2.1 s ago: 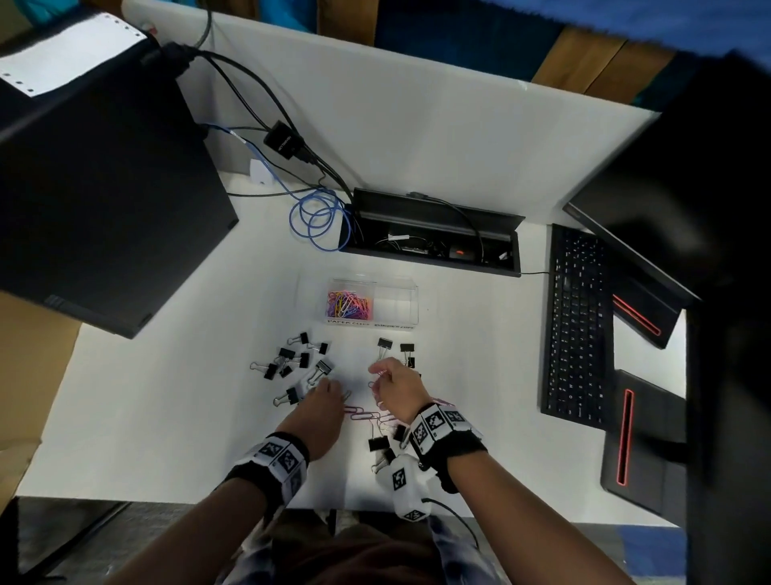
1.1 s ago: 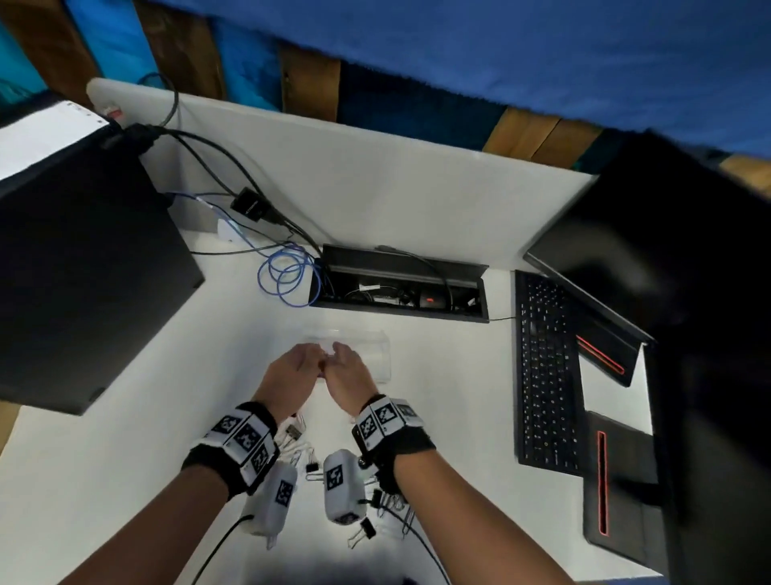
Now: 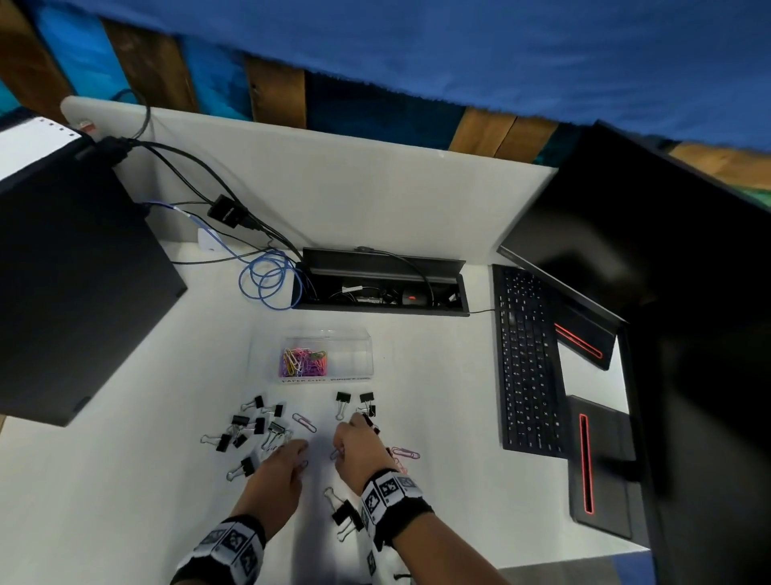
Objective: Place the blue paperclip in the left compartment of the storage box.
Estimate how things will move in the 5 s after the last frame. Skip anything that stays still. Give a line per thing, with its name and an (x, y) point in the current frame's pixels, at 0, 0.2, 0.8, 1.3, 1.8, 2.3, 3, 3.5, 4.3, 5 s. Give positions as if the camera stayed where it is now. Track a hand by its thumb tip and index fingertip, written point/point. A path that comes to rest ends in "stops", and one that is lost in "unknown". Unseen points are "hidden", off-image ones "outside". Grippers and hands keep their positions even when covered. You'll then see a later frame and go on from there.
black binder clip: hidden hidden (316, 468) (338, 453) (330, 454) stops
left hand: (295, 469)/(310, 458) (309, 462)/(314, 474) (316, 468)/(309, 457) (328, 461)/(332, 430) (314, 429)/(330, 428) (291, 434)/(294, 431) (290, 438)/(292, 428) (302, 449)/(299, 442) (315, 437)/(310, 436) (303, 441)/(294, 444)
right hand: (348, 454)/(339, 443) (356, 444)/(345, 435) (356, 447)/(340, 435) (357, 448)/(343, 437) (365, 426)/(367, 408) (392, 458)/(395, 440) (398, 430)/(394, 413) (394, 441)/(395, 440) (380, 445)/(383, 454) (376, 427)/(372, 424)

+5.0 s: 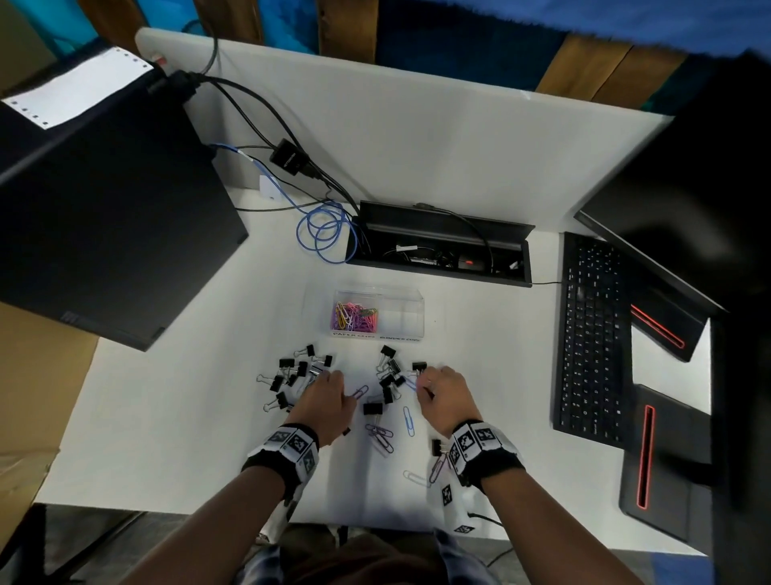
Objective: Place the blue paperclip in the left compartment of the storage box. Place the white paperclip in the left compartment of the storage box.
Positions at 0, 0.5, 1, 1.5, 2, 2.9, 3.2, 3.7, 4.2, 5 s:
left hand: (350, 393)/(341, 394) (358, 394)/(372, 398) (316, 375)/(324, 389) (331, 301)/(339, 317) (295, 411)/(289, 375) (343, 408)/(349, 396) (345, 386)/(346, 381) (327, 371)/(324, 368) (310, 435)/(303, 418) (312, 438)/(305, 441)
right hand: (421, 388)/(417, 386) (424, 392)/(416, 380) (420, 384)/(419, 386) (363, 312)/(362, 301) (422, 404)/(430, 380) (368, 410)/(365, 391) (373, 395)/(365, 377) (379, 392)/(373, 386) (369, 384)/(354, 376) (350, 400)/(343, 403)

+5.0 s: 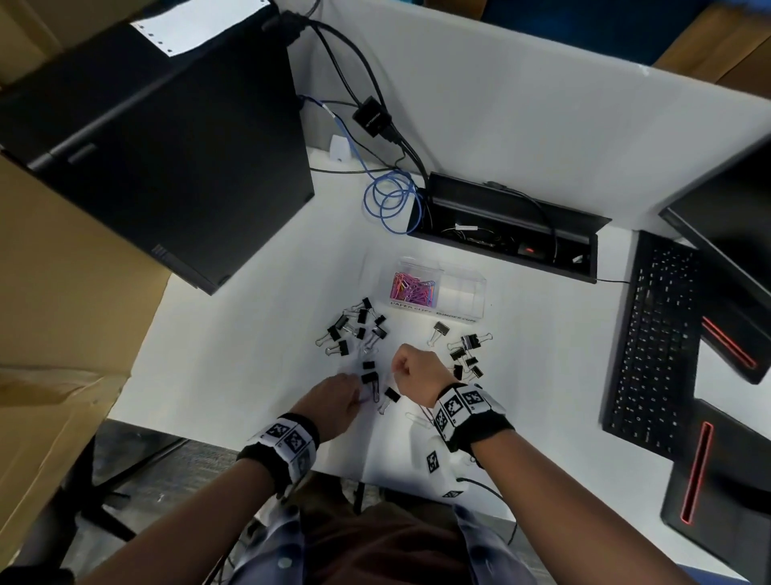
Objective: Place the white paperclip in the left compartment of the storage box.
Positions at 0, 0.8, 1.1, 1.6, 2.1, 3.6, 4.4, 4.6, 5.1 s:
left hand: (361, 400)/(355, 402) (366, 389)/(364, 384) (366, 376)/(362, 377) (355, 373)/(357, 369) (369, 362)/(369, 366) (409, 351)/(403, 374) (404, 299)/(409, 310) (417, 263)/(423, 277) (416, 343)/(409, 339)
right hand: (403, 369)/(394, 371) (425, 401)/(430, 396) (429, 386)/(426, 387) (448, 374)/(447, 382) (447, 385)/(445, 389) (423, 369)/(412, 370) (440, 321)/(443, 340) (434, 281)/(430, 288) (454, 329)/(450, 319)

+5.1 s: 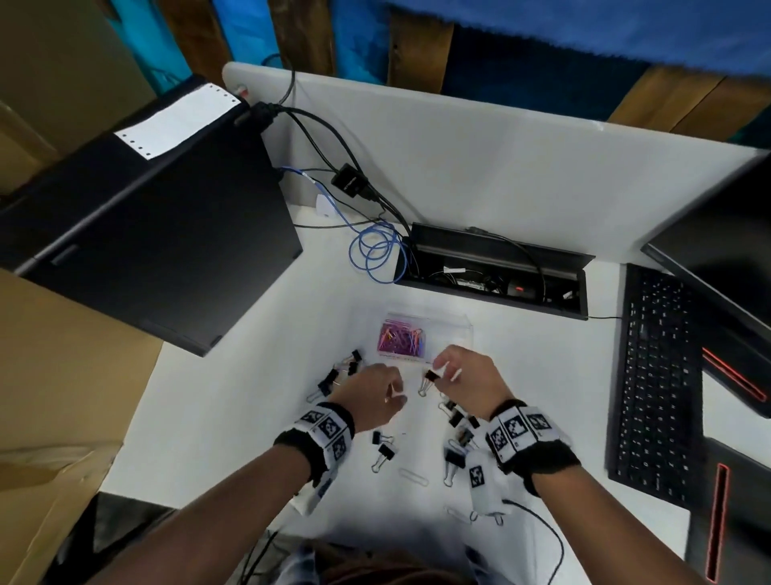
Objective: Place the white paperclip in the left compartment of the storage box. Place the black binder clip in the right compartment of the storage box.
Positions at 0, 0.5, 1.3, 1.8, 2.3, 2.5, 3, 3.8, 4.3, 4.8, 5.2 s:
white paperclip: (413, 476) (413, 476) (413, 476) (413, 476) (413, 476) (413, 476) (413, 476) (413, 476) (413, 476) (421, 438) (442, 456)
pink paperclip: hidden (479, 503) (479, 503) (479, 503) (479, 503) (478, 500) (477, 455) (413, 330) hidden hidden hidden
left hand: (404, 398)/(397, 392) (379, 426)/(393, 410) (426, 470)/(457, 448) (429, 437)/(436, 433) (420, 424)/(424, 415) (400, 411)/(409, 396) (369, 408)/(364, 406) (349, 381)/(356, 384) (358, 404)/(360, 399) (345, 425)/(354, 426) (352, 411)/(358, 412)
right hand: (441, 381)/(435, 371) (476, 455)/(477, 438) (488, 470)/(497, 468) (488, 468)/(493, 473) (504, 470)/(500, 484) (479, 504)/(491, 487) (459, 453)/(463, 451) (415, 337)/(406, 329) (408, 436)/(407, 425) (410, 446)/(411, 446) (447, 443)/(436, 452)

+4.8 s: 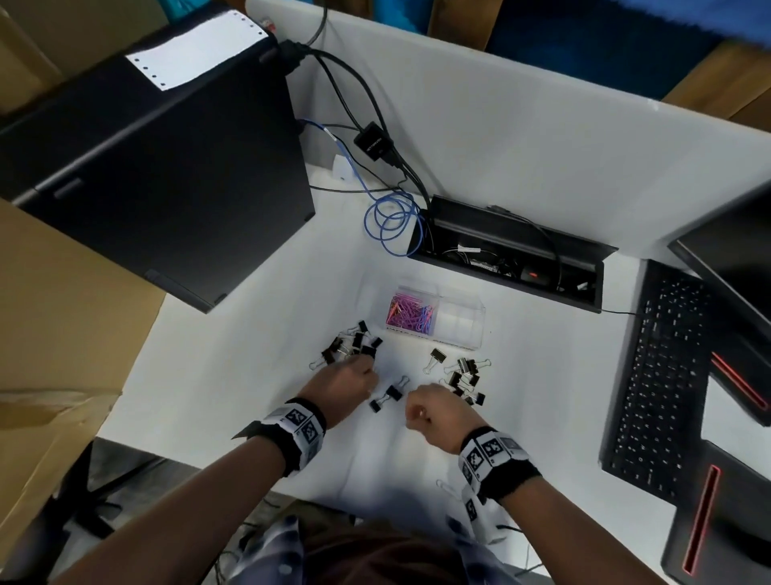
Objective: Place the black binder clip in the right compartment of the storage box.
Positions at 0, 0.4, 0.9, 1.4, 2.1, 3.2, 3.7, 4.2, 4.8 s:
white paperclip: (447, 489) (447, 489) (444, 445) (453, 435) hidden hidden hidden hidden hidden
white paperclip: (424, 415) (444, 433) hidden hidden hidden hidden hidden hidden hidden
left hand: (347, 395)/(356, 397) (356, 382)/(362, 383) (322, 412)/(320, 394) (346, 413)/(369, 384) (330, 357)/(341, 356) (359, 366)/(369, 334) (369, 355)/(373, 356) (388, 298)/(399, 297) (384, 358)/(384, 351)
right hand: (410, 421)/(412, 421) (448, 422)/(437, 430) (432, 455)/(434, 452) (439, 435)/(437, 437) (492, 388)/(490, 399) (454, 396)/(446, 362) (475, 381)/(458, 368) (429, 303)/(420, 294) (452, 382)/(446, 364)

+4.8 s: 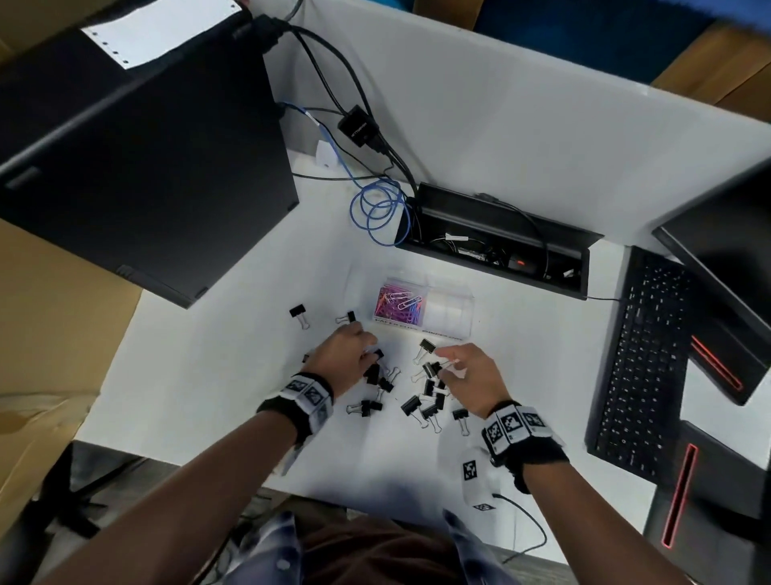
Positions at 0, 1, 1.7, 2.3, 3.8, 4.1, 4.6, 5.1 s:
left hand: (373, 350)/(374, 343) (310, 340)/(315, 317) (358, 430)/(378, 395) (377, 397)/(378, 380) (387, 335)/(382, 334) (392, 424)/(406, 383) (377, 416)/(385, 372) (336, 427)/(346, 384)
right hand: (442, 372)/(435, 354) (463, 405)/(455, 375) (446, 419)/(432, 382) (458, 430)/(458, 387) (451, 410)/(450, 374) (421, 412)/(423, 372) (457, 431)/(459, 389) (448, 407)/(457, 371)

